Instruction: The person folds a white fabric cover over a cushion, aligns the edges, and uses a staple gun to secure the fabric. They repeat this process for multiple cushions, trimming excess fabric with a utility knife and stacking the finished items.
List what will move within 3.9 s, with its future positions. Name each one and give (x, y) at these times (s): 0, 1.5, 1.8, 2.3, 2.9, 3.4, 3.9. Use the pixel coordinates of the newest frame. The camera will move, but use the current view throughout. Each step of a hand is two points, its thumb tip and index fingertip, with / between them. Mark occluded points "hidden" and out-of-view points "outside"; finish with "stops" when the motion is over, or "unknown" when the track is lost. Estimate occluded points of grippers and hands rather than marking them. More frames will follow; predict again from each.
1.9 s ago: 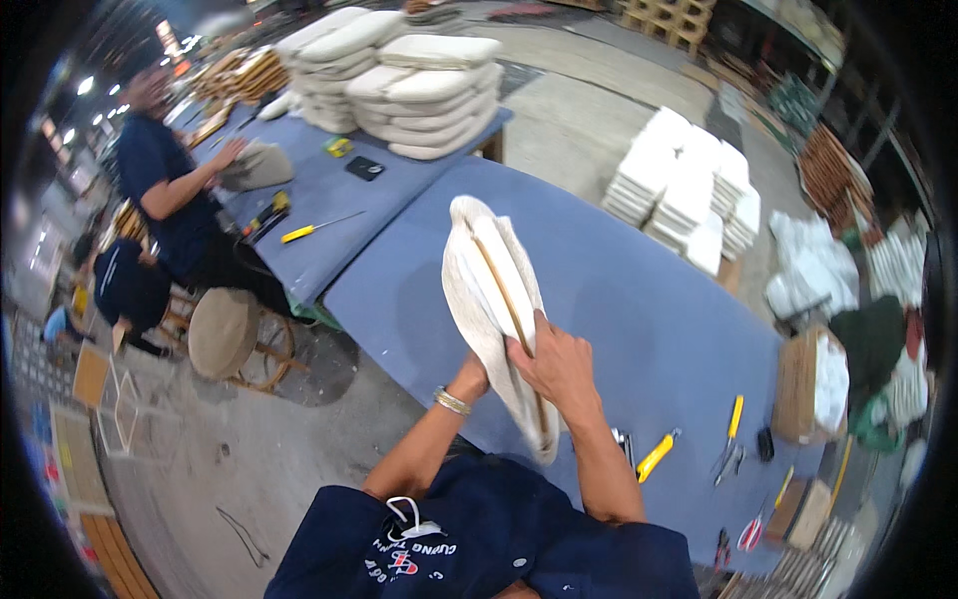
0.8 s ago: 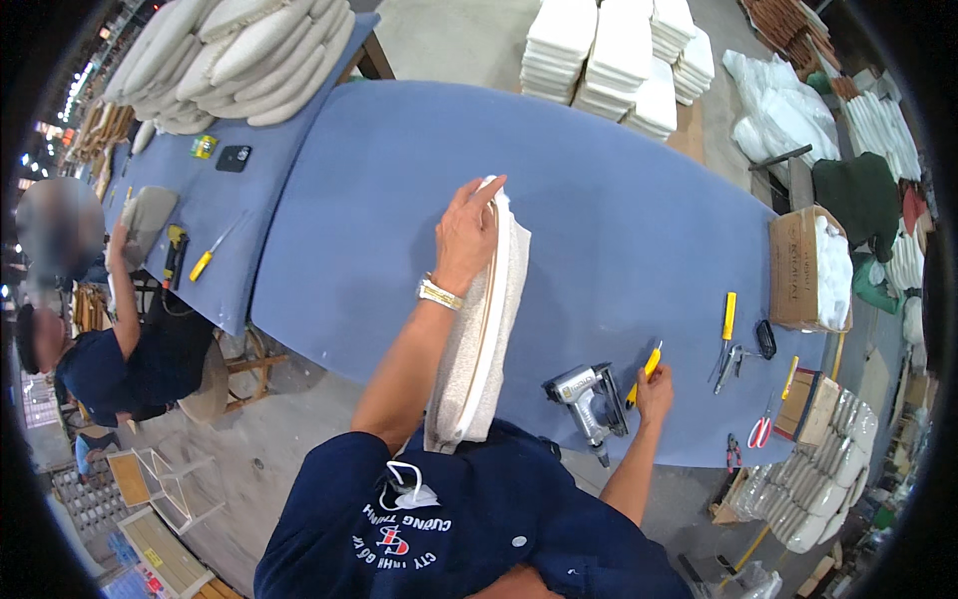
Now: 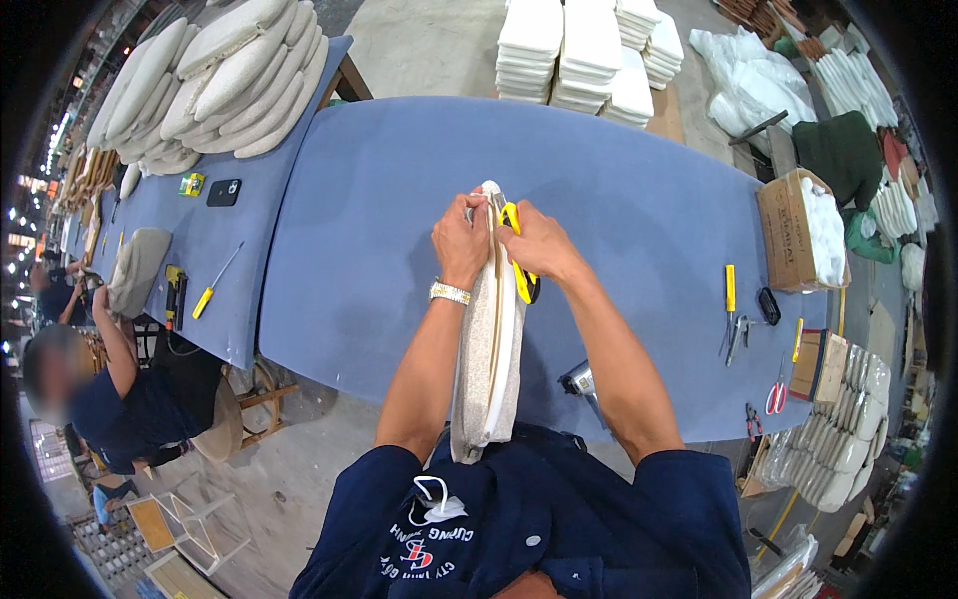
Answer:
cushion with white fabric cover: (489, 322) (492, 318) (485, 314) (481, 290) (495, 267) (442, 311) (423, 275)
yellow utility knife: (518, 255) (516, 265) (558, 291) (643, 335) stops
left hand: (481, 204)/(478, 202) (470, 199)/(468, 198) (433, 237)/(438, 243) (526, 311)/(523, 292) (527, 321)/(497, 256) (420, 302)/(384, 271) (445, 349)/(428, 335)
right hand: (503, 230)/(517, 225) (500, 236)/(512, 227) (547, 271)/(549, 268) (626, 280)/(616, 263) (670, 365)/(673, 358) (618, 374)/(621, 366) (605, 404)/(608, 397)

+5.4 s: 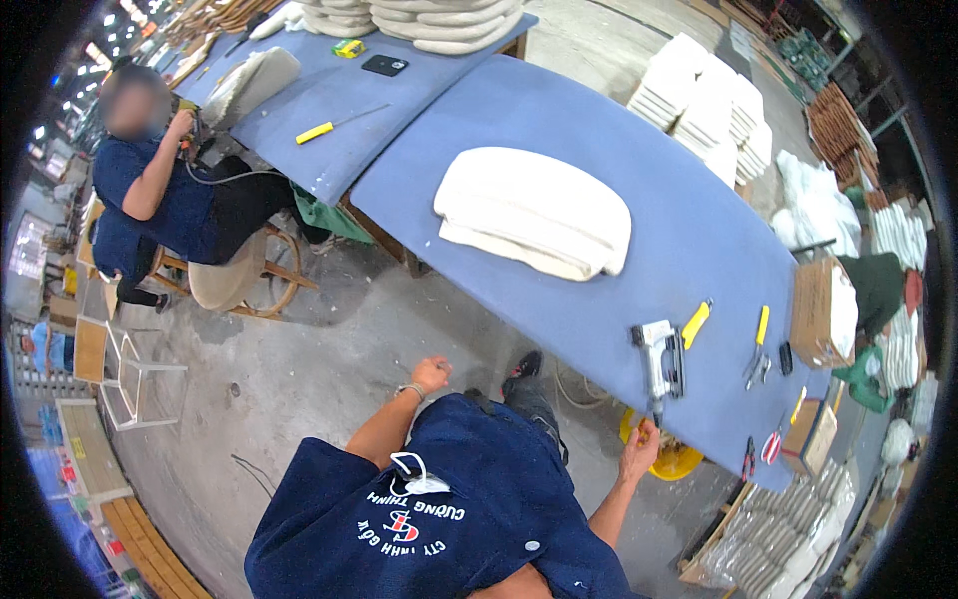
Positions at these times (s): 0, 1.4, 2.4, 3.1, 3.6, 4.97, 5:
cushion with white fabric cover: (533, 211) (554, 252) (567, 229) (575, 235) (577, 238) (559, 217) (547, 218)
left hand: (449, 368)/(446, 362) (550, 232)/(562, 217) (592, 209)/(579, 160) (540, 262)/(529, 208) (537, 289)/(525, 233) (504, 259)/(504, 263) (498, 250)/(502, 259)
right hand: (636, 434)/(650, 427) (571, 279)/(567, 276) (612, 202)/(606, 218) (622, 202)/(612, 215) (608, 234)/(597, 241) (609, 224)/(602, 235) (606, 224)/(599, 236)

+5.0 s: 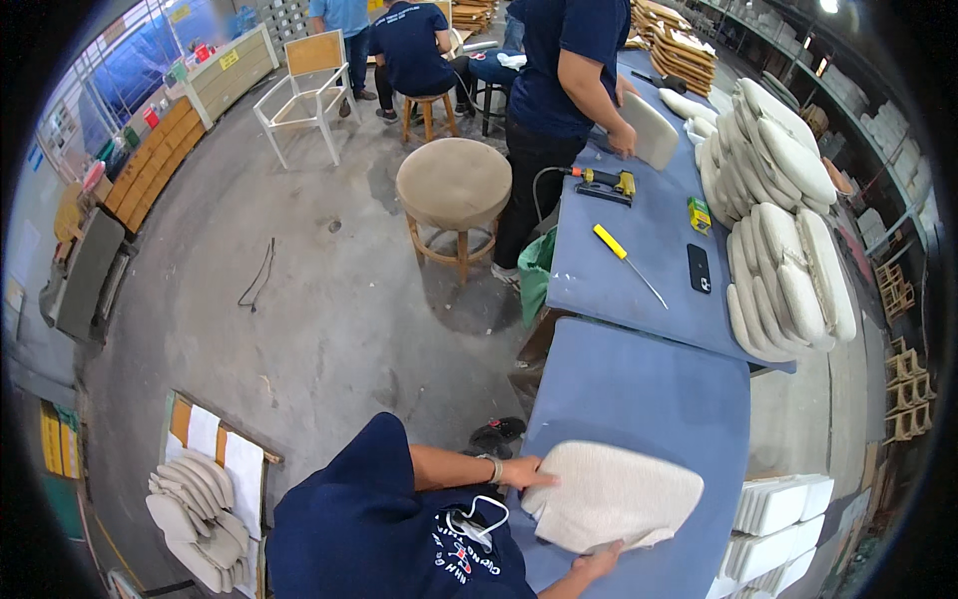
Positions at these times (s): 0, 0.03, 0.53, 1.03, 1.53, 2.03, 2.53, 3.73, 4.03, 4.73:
cushion with white fabric cover: (614, 494) (609, 485) (611, 476) (620, 470) (631, 476) (632, 469) (633, 465) (654, 442) stops
left hand: (555, 481)/(552, 475) (561, 471)/(555, 470) (563, 451)/(557, 449) (564, 428)/(552, 446) (558, 440)/(554, 440) (553, 481)/(575, 462) (562, 477)/(572, 441) (575, 441)/(590, 417) (584, 434)/(585, 408) (573, 425)/(588, 411)
right hand: (625, 537)/(613, 532) (623, 536)/(611, 532) (587, 517)/(569, 520) (577, 496)/(551, 508) (593, 468)/(575, 487) (592, 461)/(579, 485) (589, 464)/(577, 487) (596, 436)/(581, 445) (587, 434)/(573, 447) (592, 432)/(575, 439)

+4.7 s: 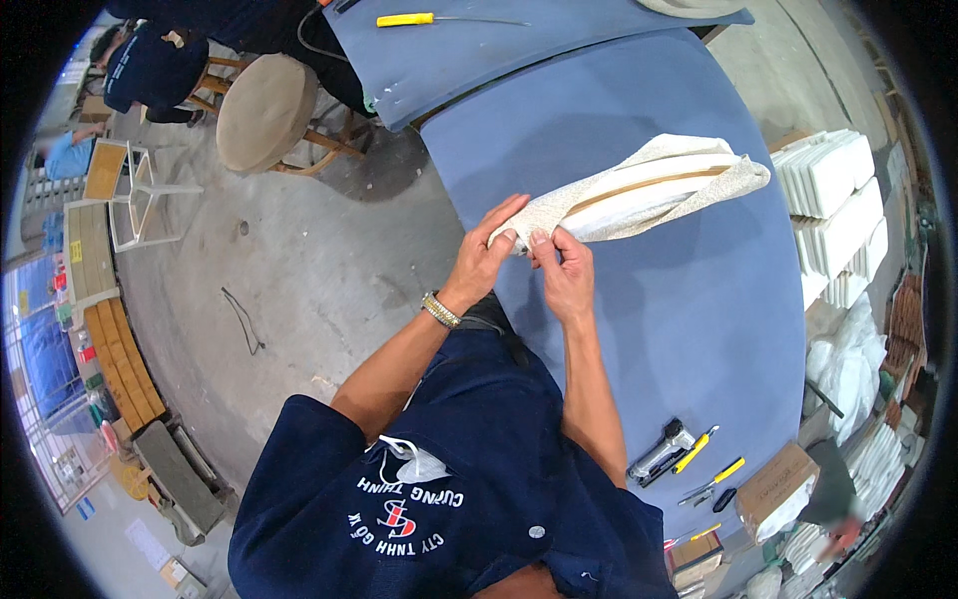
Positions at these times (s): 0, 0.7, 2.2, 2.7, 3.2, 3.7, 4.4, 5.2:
cushion with white fabric cover: (629, 192) (629, 194) (625, 223) (623, 221) (622, 222) (631, 226) (619, 245) (600, 286)
silver pneumatic staple gun: (660, 451) (660, 451) (591, 329) (567, 325) (570, 320) (553, 317) (644, 410) (644, 410)
left hand: (512, 233)/(524, 200) (525, 237)/(520, 199) (540, 273)/(541, 220) (531, 284)/(544, 223) (522, 292)/(546, 224) (518, 285)/(542, 222) (518, 308)/(551, 272) (455, 302)/(485, 254)
right hand: (536, 230)/(527, 246) (534, 240)/(524, 247) (565, 348)/(587, 305) (545, 342)/(570, 294) (549, 330)/(564, 284) (540, 327)/(556, 280) (681, 358)/(692, 352) (696, 317)/(692, 316)

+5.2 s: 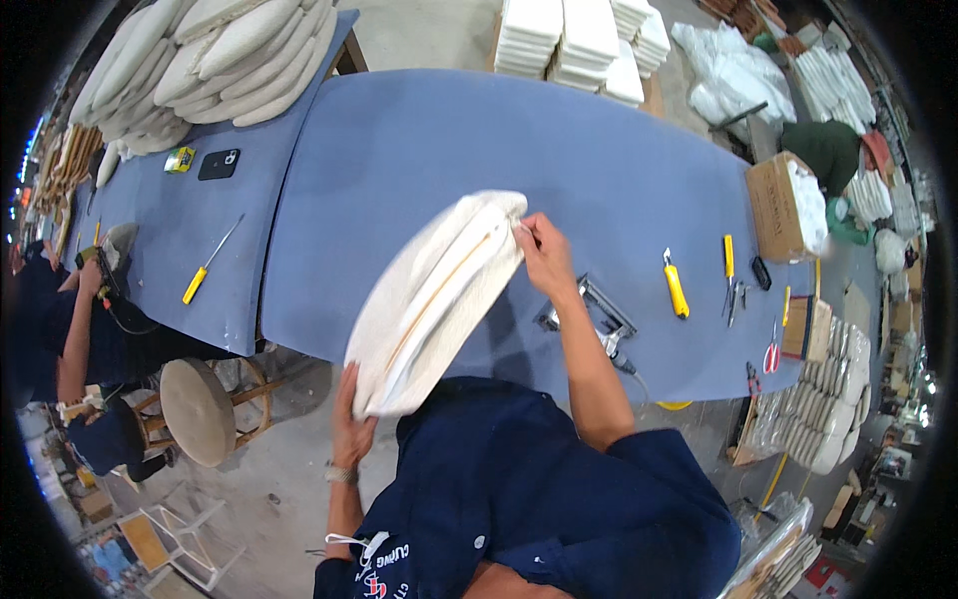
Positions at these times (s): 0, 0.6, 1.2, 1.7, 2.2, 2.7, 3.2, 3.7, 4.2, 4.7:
cushion with white fabric cover: (434, 302) (449, 358) (453, 341) (450, 341) (457, 329) (467, 320) (474, 320) (449, 339) (450, 313) (454, 312)
left hand: (380, 412)/(358, 368) (494, 340)/(486, 289) (496, 350)/(503, 287) (509, 353)/(503, 294) (506, 341)/(519, 297) (487, 346)/(514, 295) (493, 339)/(514, 287) (502, 314)/(496, 260) (511, 324)/(507, 271) (517, 317)/(513, 267)
right hand: (519, 231)/(520, 233) (524, 302)/(517, 302) (519, 324)/(535, 322) (538, 309)/(539, 313) (538, 303)/(534, 313) (530, 316)/(527, 327) (525, 312)/(522, 327) (515, 304)/(510, 312) (521, 296)/(528, 281) (597, 344)/(610, 325)

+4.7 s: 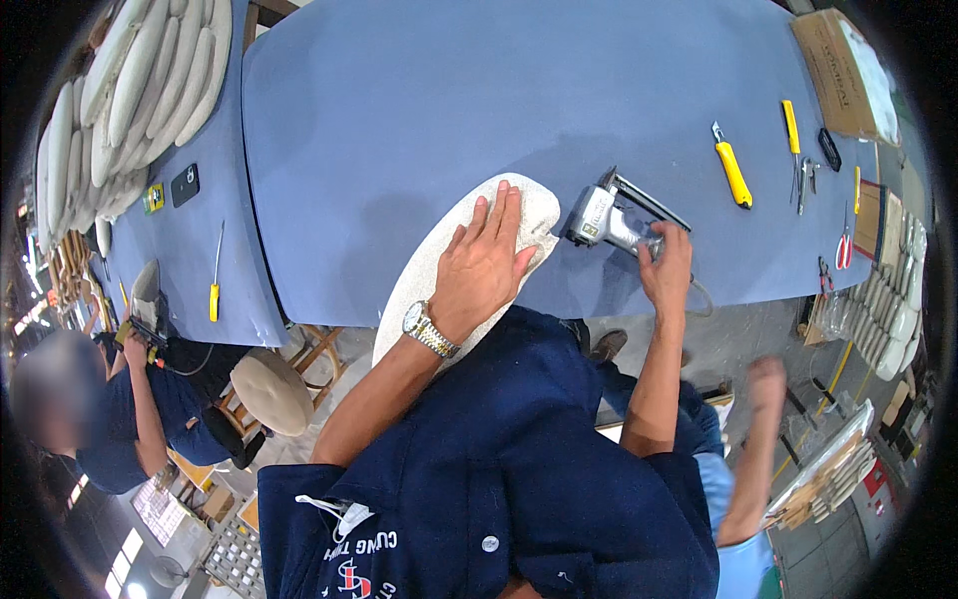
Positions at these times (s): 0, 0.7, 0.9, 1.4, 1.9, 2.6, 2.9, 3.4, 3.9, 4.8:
cushion with white fabric cover: (452, 262) (461, 266) (463, 260) (465, 255) (465, 254) (462, 259) (460, 259) (454, 270) (348, 565) (463, 320)
silver pneumatic staple gun: (624, 219) (612, 259) (584, 288) (567, 296) (571, 294) (563, 299) (563, 298) (646, 218) (651, 248) (651, 248)
left hand: (530, 249)/(511, 188) (527, 250)/(511, 188) (521, 255)/(513, 189) (502, 269)/(512, 189) (514, 263)/(519, 191) (504, 264)/(492, 202) (504, 259)/(495, 197) (536, 256)/(503, 199) outside (384, 343)/(388, 336)
right hand: (644, 247)/(657, 222) (594, 288)/(605, 225) (568, 313)/(578, 248) (553, 313)/(559, 247) (555, 310)/(558, 245) (548, 315)/(553, 253) (545, 310)/(549, 250) (638, 239)/(658, 198) (597, 247)/(600, 237) (540, 268)/(530, 271)

